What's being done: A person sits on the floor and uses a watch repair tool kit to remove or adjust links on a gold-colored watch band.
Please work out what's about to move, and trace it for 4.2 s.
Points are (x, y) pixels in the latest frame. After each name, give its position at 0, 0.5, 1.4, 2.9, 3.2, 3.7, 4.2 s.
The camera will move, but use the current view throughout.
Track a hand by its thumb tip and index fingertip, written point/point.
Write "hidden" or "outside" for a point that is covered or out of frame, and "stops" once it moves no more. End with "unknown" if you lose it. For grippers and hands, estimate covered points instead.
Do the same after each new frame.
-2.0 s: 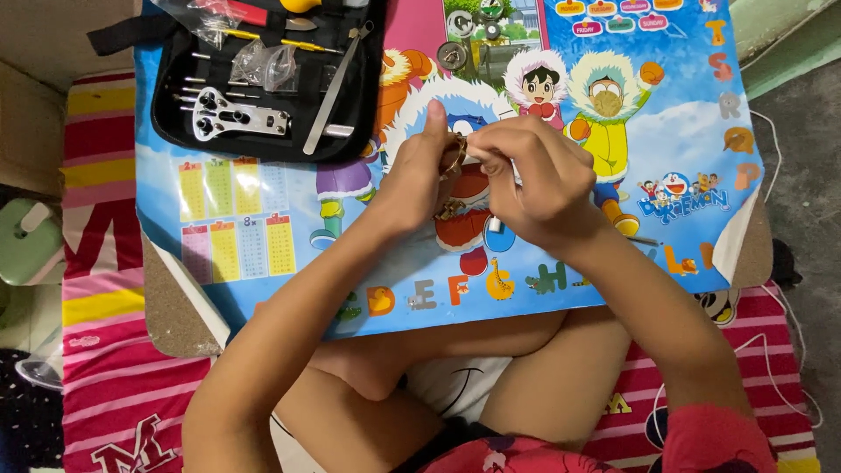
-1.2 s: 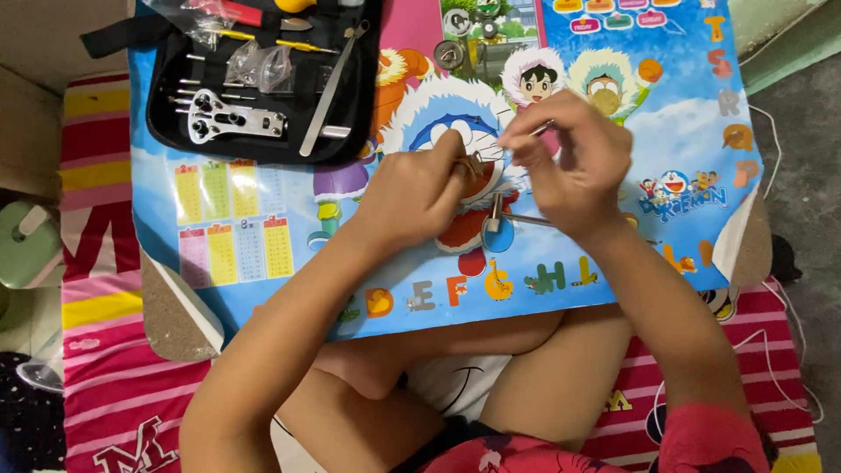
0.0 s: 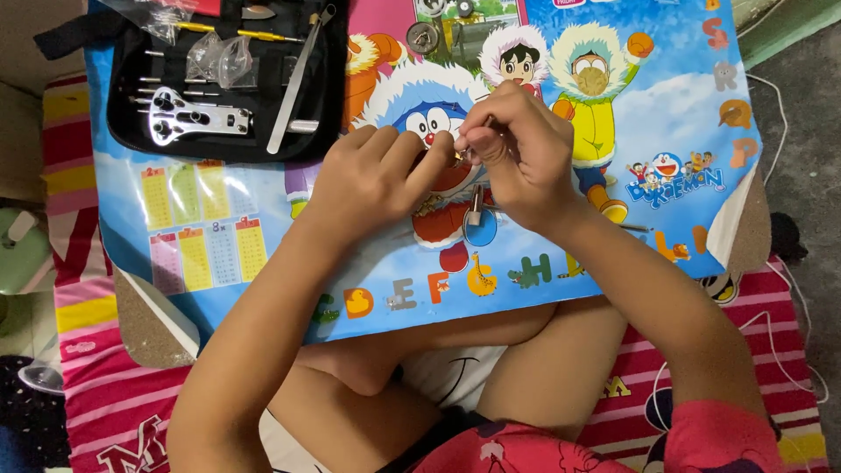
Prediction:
gold watch with link band: (449, 168) (448, 169) (451, 171) (441, 172) (437, 183) (429, 188) (430, 190)
thin metal pin punch: (481, 130) (479, 131) (474, 134) (471, 128) (461, 141) (467, 139) (473, 137)
left hand: (431, 135)/(435, 138) (431, 140)/(437, 143) (434, 143)/(438, 144) (439, 147)/(418, 171) (440, 159)/(428, 170) (436, 159)/(424, 167) (413, 174)/(413, 179)
right hand: (474, 136)/(466, 132) (472, 136)/(464, 133) (465, 137)/(459, 136) (456, 128)/(461, 143) (448, 140)/(449, 153) (457, 134)/(460, 145) (451, 146)/(461, 144)

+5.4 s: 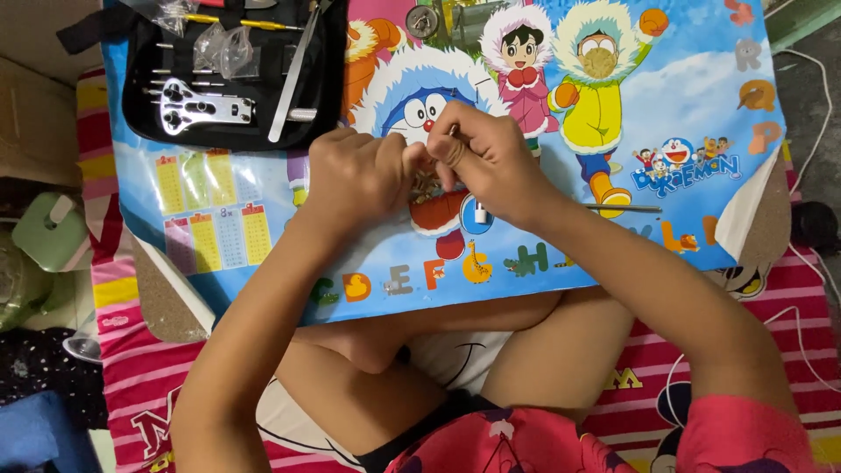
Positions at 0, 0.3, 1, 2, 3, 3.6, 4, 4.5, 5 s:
gold watch with link band: (423, 179) (426, 181) (427, 182) (417, 180) (412, 153) (424, 167) (419, 163) (401, 159) (409, 175)
thin metal pin punch: (449, 134) (444, 138) (477, 108) (479, 121) hidden hidden hidden (457, 128) (460, 128)
left hand: (421, 148)/(390, 172) (418, 145)/(394, 177) (411, 134)/(389, 171) (401, 139)/(392, 157) (453, 189)/(397, 175) (447, 181)/(448, 147) (430, 161)/(430, 163) (421, 136)/(418, 120) (436, 149)/(432, 145)
right hand: (429, 135)/(428, 163) (427, 139)/(428, 168) (475, 86)/(472, 115) (471, 114)/(454, 146) (458, 104)/(475, 100) (446, 122)/(466, 114) (457, 106)/(467, 110) (465, 93)/(450, 127) (473, 96)/(458, 122)

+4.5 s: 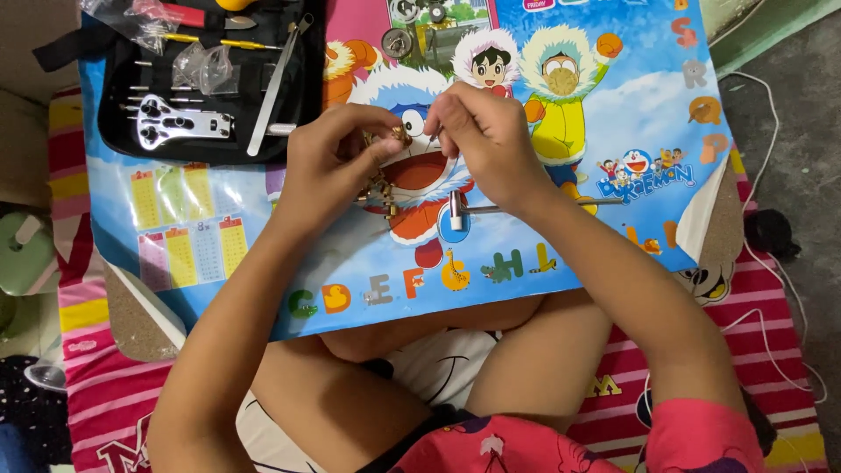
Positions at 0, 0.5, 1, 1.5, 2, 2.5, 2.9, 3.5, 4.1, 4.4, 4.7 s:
gold watch with link band: (382, 164) (391, 180) (391, 179) (392, 152) (396, 141) (399, 137) (399, 135) stops
left hand: (401, 142)/(398, 127) (416, 155)/(412, 151) (414, 155)/(412, 156) (396, 130)/(408, 119) (401, 132)/(404, 146) (408, 146)/(417, 146) (409, 150)/(417, 151) (408, 149)/(415, 153) (400, 151)/(408, 158) stops
right hand: (442, 100)/(428, 133) (449, 103)/(436, 129) (436, 113)/(432, 135) (432, 129)/(419, 130) (428, 129)/(419, 132) (442, 120)/(432, 132) (438, 122)/(431, 136) (432, 123)/(428, 141) (411, 135)/(418, 150) (427, 120)/(434, 145) (422, 118)/(431, 146)

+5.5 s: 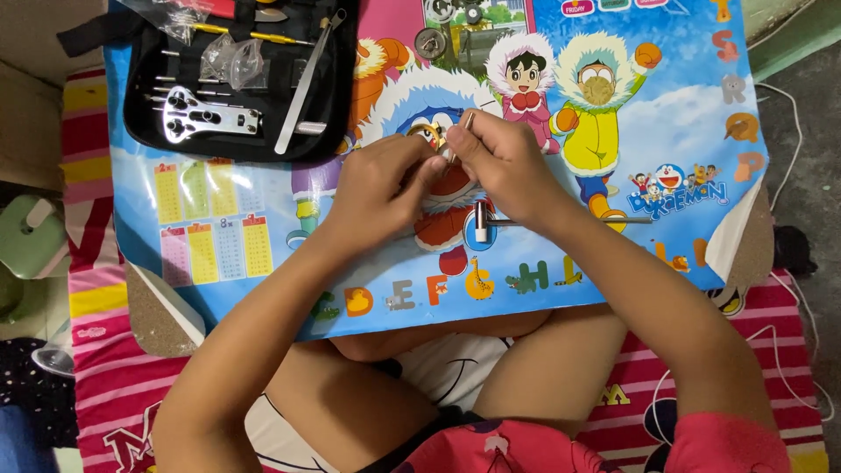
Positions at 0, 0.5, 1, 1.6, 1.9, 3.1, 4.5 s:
thin metal pin punch: (463, 130) (461, 130) (469, 130) (493, 116) (475, 138) (490, 125) (467, 138)
left hand: (437, 157)/(436, 174) (437, 154)/(435, 174) (437, 146)/(436, 161) (435, 146)/(428, 171) (433, 139)/(435, 157) (435, 156)/(449, 147) (428, 149)/(432, 133)
right hand: (454, 126)/(461, 168) (453, 132)/(459, 168) (459, 127)/(454, 160) (485, 108)/(471, 146) (464, 132)/(454, 153) (479, 121)/(469, 141) (466, 129)/(452, 142)

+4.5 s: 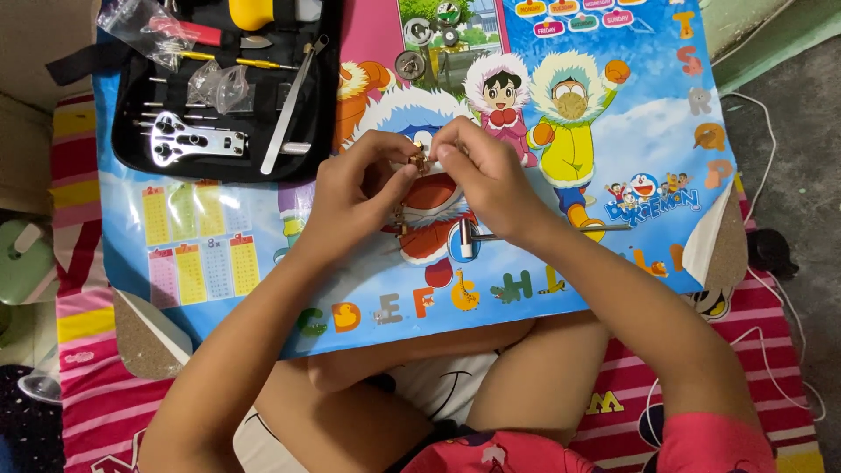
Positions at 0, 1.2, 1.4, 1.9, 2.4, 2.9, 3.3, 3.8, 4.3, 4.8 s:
gold watch with link band: (414, 166) (408, 165) (409, 169) (406, 170) (395, 177) (401, 179) (413, 176) (406, 170) (412, 169) (410, 163)
thin metal pin punch: (447, 155) (463, 146) (461, 148) (467, 146) (460, 125) hidden hidden hidden hidden hidden
left hand: (409, 166)/(413, 151) (414, 159)/(412, 159) (420, 164)/(416, 165) (407, 151)/(401, 153) (384, 134)/(379, 140) (409, 155)/(392, 134) (424, 170)/(420, 159) (415, 160)/(422, 156) (420, 168)/(415, 165) (411, 155)/(410, 148)
right hand: (445, 146)/(432, 159) (426, 172)/(421, 161) (425, 180)/(424, 170) (428, 172)/(418, 149) (458, 139)/(464, 106) (426, 165)/(420, 150) (434, 158)/(424, 161) (431, 160)/(427, 161) (428, 147)/(422, 153) (426, 154)/(426, 153)

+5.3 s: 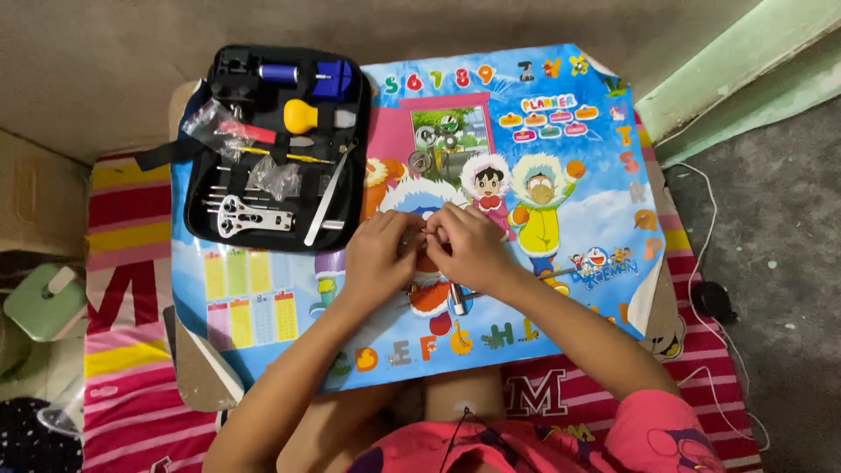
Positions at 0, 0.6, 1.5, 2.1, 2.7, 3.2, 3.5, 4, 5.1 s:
left hand: (422, 237)/(422, 231) (432, 242)/(425, 239) (419, 232)/(422, 233) (419, 231)/(422, 228) (423, 235)/(427, 230) (435, 245)/(433, 243) (388, 213)/(392, 218) (416, 233)/(413, 230) (423, 246)/(416, 243)
right hand: (431, 236)/(432, 236) (438, 233)/(441, 237) (433, 240)/(432, 231) (438, 239)/(434, 233) (431, 238)/(425, 235) (436, 229)/(432, 237) (450, 218)/(444, 220) (443, 220)/(442, 222) (437, 234)/(431, 234)

